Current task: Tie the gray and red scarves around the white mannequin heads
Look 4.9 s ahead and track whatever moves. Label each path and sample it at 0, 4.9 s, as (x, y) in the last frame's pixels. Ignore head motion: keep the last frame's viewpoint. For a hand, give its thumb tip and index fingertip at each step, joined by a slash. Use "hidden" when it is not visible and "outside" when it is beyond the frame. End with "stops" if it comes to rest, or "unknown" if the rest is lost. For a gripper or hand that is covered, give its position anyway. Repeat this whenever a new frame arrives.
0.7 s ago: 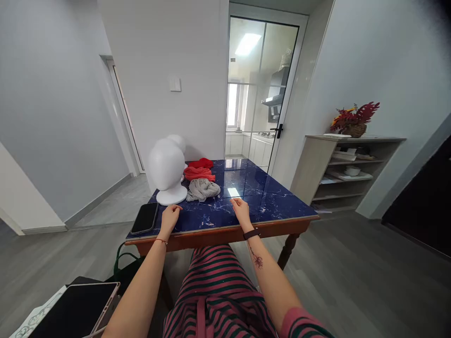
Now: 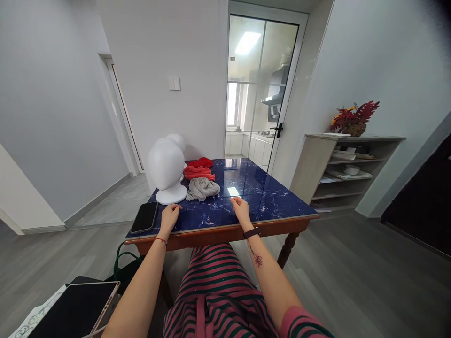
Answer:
gray scarf: (203, 189) (236, 180)
left hand: (177, 208)/(183, 209) (234, 202)/(232, 187)

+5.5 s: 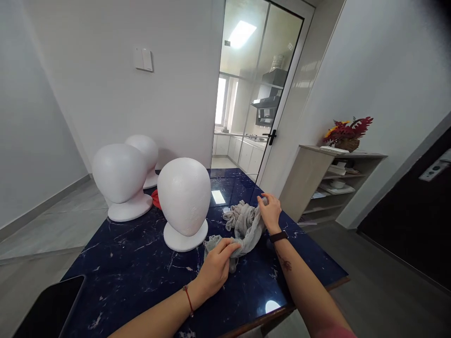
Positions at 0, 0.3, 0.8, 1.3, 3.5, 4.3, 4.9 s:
gray scarf: (241, 230) (235, 246) (203, 273) (211, 263) (193, 139) (222, 232) (226, 236)
left hand: (225, 257)/(242, 246) (208, 253)/(222, 242) (112, 286)/(127, 260) (182, 292)/(188, 257) (84, 159)/(65, 160) (159, 222)/(165, 222) (166, 259)/(172, 257)
right hand: (260, 196)/(261, 196) (233, 220)/(224, 217) (243, 275)/(231, 269) (239, 248)/(230, 249) (248, 124)/(244, 130) (217, 213)/(219, 213) (196, 237)/(204, 234)

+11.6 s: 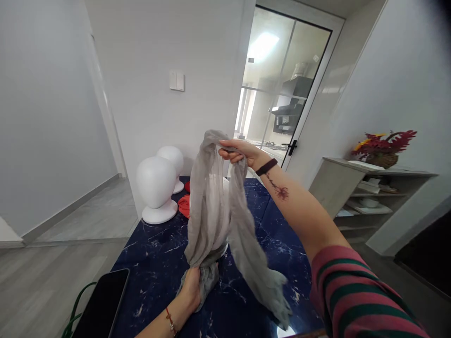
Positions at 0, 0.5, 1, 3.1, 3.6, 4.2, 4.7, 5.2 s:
gray scarf: (211, 197) (219, 255) (216, 264) hidden (212, 297) (215, 214) (205, 260) (207, 261)
right hand: (228, 141)/(226, 150) (225, 169)/(222, 172) (223, 169)/(224, 167) unknown

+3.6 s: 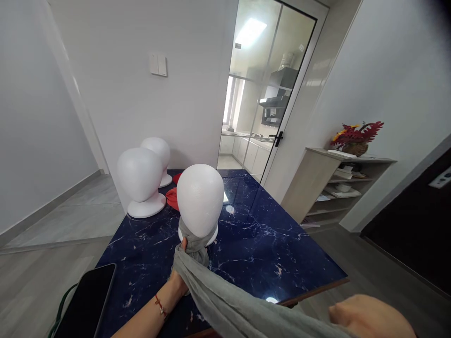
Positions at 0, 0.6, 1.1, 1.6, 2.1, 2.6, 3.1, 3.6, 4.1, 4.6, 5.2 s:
gray scarf: (203, 282) (202, 203) (194, 248) (196, 249) (204, 263) (206, 270) (199, 280) (195, 278) (195, 274) (197, 272) (194, 264)
left hand: (188, 240)/(199, 239) (191, 242)/(198, 239) (201, 241)/(201, 238) (202, 245)/(202, 239) (205, 250)/(204, 245) (185, 252)/(188, 253) (181, 262)/(196, 258) (179, 274)/(192, 266) (191, 273)/(202, 273) (183, 283)/(196, 270) (181, 270)/(186, 258)

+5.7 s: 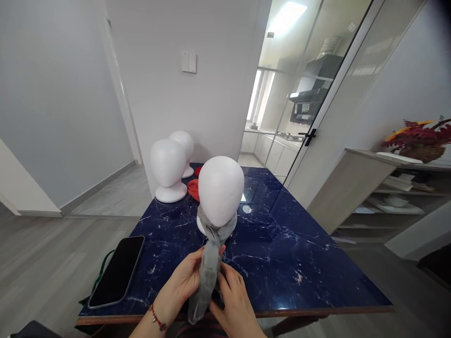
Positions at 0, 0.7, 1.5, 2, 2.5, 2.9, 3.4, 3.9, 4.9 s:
gray scarf: (211, 249) (216, 253) (219, 249) (218, 247) (223, 243) (223, 243) (220, 238) (218, 229) (221, 248)
left hand: (212, 251)/(217, 243) (207, 251)/(213, 243) (215, 241)/(221, 243) (216, 241)/(211, 235) (218, 239)/(216, 237) (217, 241)/(217, 237) (200, 245)/(201, 246) (167, 236)/(167, 238) (213, 236)/(214, 240)
right hand: (217, 294)/(214, 267) (230, 267)/(223, 264) (226, 245)/(220, 238) (218, 239)/(220, 240) (225, 231)/(222, 227) (223, 229)/(221, 228) (225, 226)/(222, 229) (239, 221)/(237, 225) (234, 272)/(220, 271)

